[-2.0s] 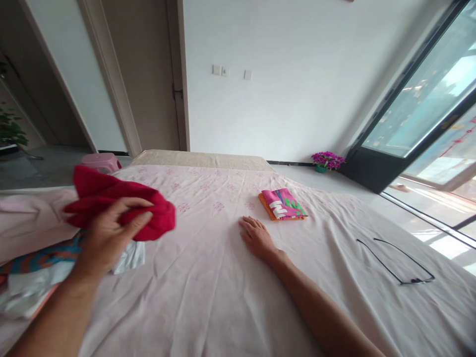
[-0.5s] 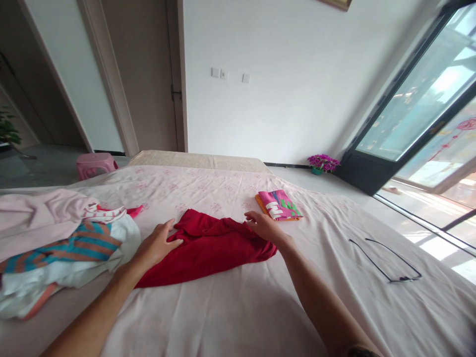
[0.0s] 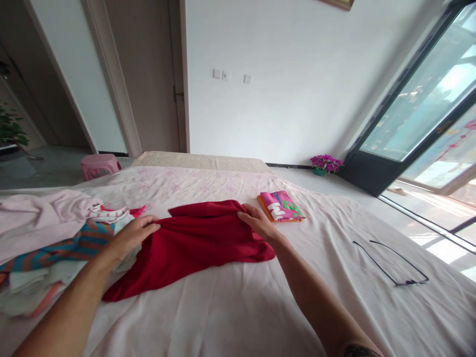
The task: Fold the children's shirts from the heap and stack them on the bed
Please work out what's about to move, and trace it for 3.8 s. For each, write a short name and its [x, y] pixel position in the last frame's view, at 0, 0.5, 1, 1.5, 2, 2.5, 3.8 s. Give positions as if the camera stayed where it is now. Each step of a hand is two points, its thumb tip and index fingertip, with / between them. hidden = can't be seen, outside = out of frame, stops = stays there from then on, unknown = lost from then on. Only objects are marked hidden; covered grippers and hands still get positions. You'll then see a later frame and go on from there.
red children's shirt with white lettering: [199, 243] [203, 219] [206, 214] [198, 211] [190, 213] [198, 216] [197, 239]
left hand: [163, 226]/[165, 226] [155, 193]/[151, 185] [173, 232]/[176, 223] [151, 206]/[156, 198] [195, 229]/[198, 221] [167, 216]/[174, 211] [152, 204]/[150, 201]

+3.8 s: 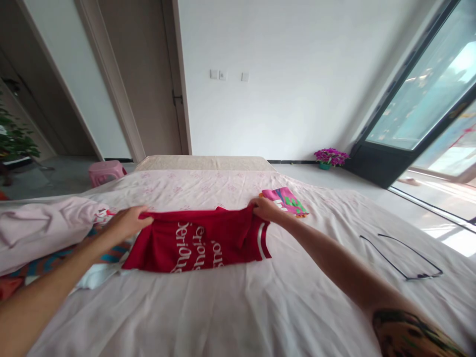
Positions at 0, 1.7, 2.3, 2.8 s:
red children's shirt with white lettering: [199, 239] [207, 228] stops
left hand: [154, 207]/[152, 204] [178, 226]/[177, 227] [173, 213]/[169, 205] [179, 243]/[181, 238]
right hand: [255, 209]/[250, 209] [261, 213]/[254, 208] [245, 215]/[245, 205] [248, 262]/[241, 258]

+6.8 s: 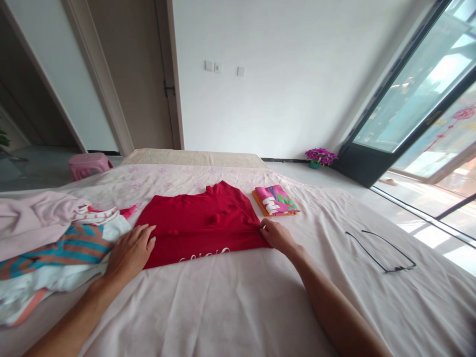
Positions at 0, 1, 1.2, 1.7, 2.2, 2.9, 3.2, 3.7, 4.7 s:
red children's shirt with white lettering: [205, 226] [199, 227] [197, 226] [197, 226] [197, 226] [197, 226] [197, 226] [192, 223] [191, 223]
left hand: [152, 237]/[154, 226] [145, 233]/[148, 225] [162, 240]/[171, 233] [164, 249]/[171, 232] [160, 248]/[159, 229] [170, 240]/[177, 230] [201, 232]/[205, 227] [218, 219]/[214, 215] [218, 226]/[227, 225]
right hand: [265, 229]/[262, 228] [248, 209]/[246, 209] [237, 216]/[234, 214] [237, 224]/[239, 211] [241, 223]/[241, 211] [249, 221]/[248, 213] [249, 221]/[245, 215] [247, 222]/[240, 220] [251, 220]/[245, 218]

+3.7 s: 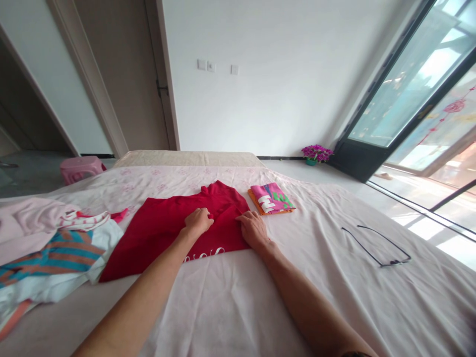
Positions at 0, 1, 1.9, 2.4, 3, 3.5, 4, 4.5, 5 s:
red children's shirt with white lettering: [184, 225] [184, 225] [184, 225] [190, 227] [190, 227] [189, 228] [191, 233] [190, 239] [192, 241]
left hand: [212, 219]/[209, 216] [213, 226]/[222, 226] [208, 230]/[211, 228] [165, 229]/[163, 215] [158, 212]/[156, 208] [153, 203]/[145, 198] unknown
right hand: [242, 221]/[235, 219] [247, 219]/[240, 217] [247, 224]/[241, 226] [232, 224]/[227, 212] [234, 198]/[229, 195] [229, 194]/[229, 190] [241, 205]/[236, 202] [243, 217]/[243, 219] [255, 216]/[249, 212]

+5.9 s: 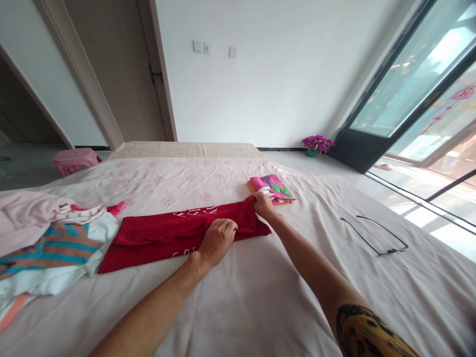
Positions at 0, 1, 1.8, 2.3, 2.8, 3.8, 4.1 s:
left hand: [233, 232]/[238, 231] [213, 234]/[220, 230] [126, 247]/[140, 238] [117, 240]/[124, 237] [125, 237]/[141, 233] [179, 248]/[186, 228] [160, 248]/[168, 230]
right hand: [255, 201]/[248, 199] [251, 202]/[247, 194] [222, 230]/[221, 218] [221, 227]/[218, 227] [227, 218]/[224, 211] [197, 242]/[194, 220] [208, 238]/[203, 218]

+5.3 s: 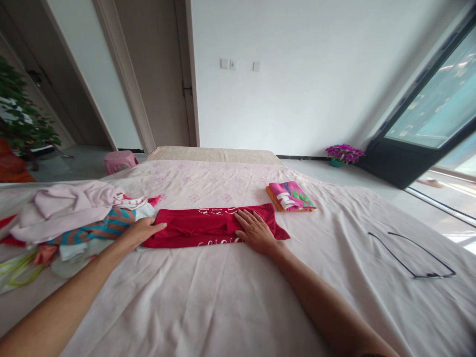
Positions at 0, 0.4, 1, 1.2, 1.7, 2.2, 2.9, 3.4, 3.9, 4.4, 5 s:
red children's shirt with white lettering: [216, 226] [215, 225] [238, 222] [243, 223] [239, 223] [239, 223] [221, 226] [218, 225] [219, 221] [236, 218] [247, 224]
left hand: [168, 225]/[163, 228] [167, 214]/[165, 215] [234, 216]/[232, 213] [241, 217]/[238, 214] [232, 216]/[232, 206] [218, 216]/[209, 205] [191, 219]/[181, 213] [192, 221]/[188, 208] [200, 210]/[192, 192] [238, 207]/[229, 188] [241, 217]/[245, 206]
right hand: [237, 232]/[235, 215] [233, 238]/[227, 219] [242, 225]/[236, 216] [250, 218]/[245, 208] [240, 229]/[237, 213] [239, 231]/[237, 215] [237, 235]/[233, 218] [227, 240]/[224, 222] [224, 240]/[219, 224] [231, 230]/[226, 228] [249, 210]/[247, 209]

